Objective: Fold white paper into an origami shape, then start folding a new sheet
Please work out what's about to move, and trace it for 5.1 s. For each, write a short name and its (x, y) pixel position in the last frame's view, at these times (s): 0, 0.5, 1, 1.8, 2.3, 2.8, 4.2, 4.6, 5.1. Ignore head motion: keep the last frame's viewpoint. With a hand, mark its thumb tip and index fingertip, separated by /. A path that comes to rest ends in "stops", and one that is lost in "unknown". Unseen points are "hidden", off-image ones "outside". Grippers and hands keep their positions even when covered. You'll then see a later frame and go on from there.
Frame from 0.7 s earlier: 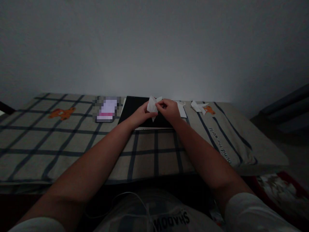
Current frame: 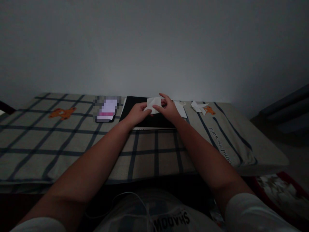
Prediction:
white folded origami paper: (154, 104) (156, 98) (152, 103) (151, 108) (153, 110) (155, 113) stops
left hand: (152, 111)/(155, 109) (151, 102)/(149, 95) (149, 103)/(149, 102) (151, 110)/(153, 105) (152, 113)/(155, 108) (152, 114)/(156, 109) (154, 111)/(155, 112) (154, 111)/(153, 111) (154, 111)/(152, 112)
right hand: (154, 107)/(158, 95) (158, 99)/(162, 101) (157, 104)/(160, 93) (157, 109)/(152, 108) (155, 110)/(153, 111) (156, 107)/(155, 109) stops

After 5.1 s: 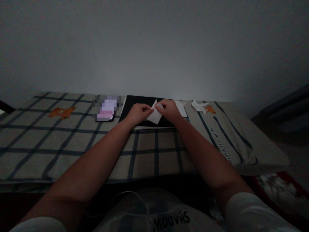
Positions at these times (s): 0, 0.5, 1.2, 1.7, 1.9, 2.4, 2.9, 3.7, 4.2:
white folded origami paper: (155, 113) (153, 114) (153, 115) (154, 116) (154, 116) (155, 116) (151, 107) (153, 106) (152, 104)
left hand: (154, 110)/(153, 112) (152, 111)/(150, 112) (152, 111)/(150, 114) (152, 113)/(150, 114) (152, 113)/(150, 115) (153, 112)/(152, 116) (145, 105)/(144, 101) (150, 109)/(149, 102) (149, 108)/(148, 99)

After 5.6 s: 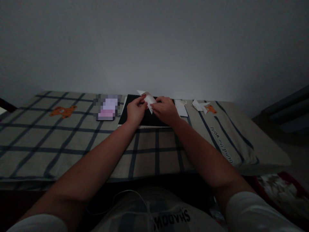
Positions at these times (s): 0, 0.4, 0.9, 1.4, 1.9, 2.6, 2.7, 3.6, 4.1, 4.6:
white folded origami paper: (149, 101) (149, 101) (149, 102) (150, 102) (150, 102) (149, 99) (150, 99) (154, 98) (155, 96) (158, 95)
left hand: (147, 104)/(146, 96) (146, 103)/(146, 96) (147, 102)/(146, 97) (147, 103)/(146, 97) (148, 103)/(146, 97) (146, 104)/(146, 94) (147, 105)/(147, 94) (151, 104)/(153, 100) (151, 103)/(153, 95) (153, 105)/(153, 101)
right hand: (153, 108)/(152, 109) (153, 110)/(152, 110) (154, 110)/(151, 110) (155, 110)/(150, 110) (154, 110)/(151, 110) (151, 110)/(150, 109) (154, 105)/(153, 105) (155, 106)/(156, 110) (155, 102)/(153, 107) (159, 100)/(159, 103)

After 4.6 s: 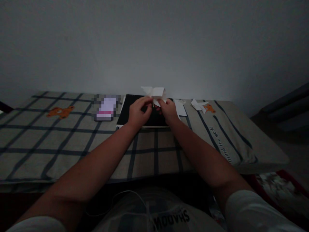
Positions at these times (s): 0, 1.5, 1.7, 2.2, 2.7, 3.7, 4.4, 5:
white folded origami paper: (157, 95) (152, 112) (151, 109) (152, 109) (152, 110) (151, 113) stops
left hand: (151, 105)/(152, 101) (151, 110)/(157, 104) (149, 110)/(155, 101) (149, 108)/(155, 102) (154, 103)/(154, 102) (155, 103)/(154, 107) stops

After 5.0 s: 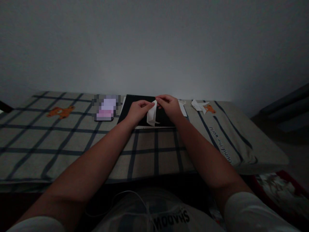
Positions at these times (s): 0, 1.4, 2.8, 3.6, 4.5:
white folded origami paper: (152, 113) (151, 107) (150, 108) (150, 112) (154, 112)
left hand: (155, 103)/(153, 107) (152, 100)/(151, 102) (150, 100)/(149, 100) (150, 100)/(149, 99) (151, 102)/(150, 102)
right hand: (155, 98)/(155, 98) (153, 100)/(154, 104) (151, 104)/(153, 105) stops

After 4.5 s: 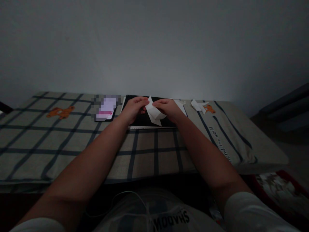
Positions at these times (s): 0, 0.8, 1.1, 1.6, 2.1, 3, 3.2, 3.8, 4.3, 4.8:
white folded origami paper: (154, 112) (154, 111) (153, 110) (152, 112) (152, 113) (154, 105) (154, 106) (154, 104) (155, 103) (145, 94)

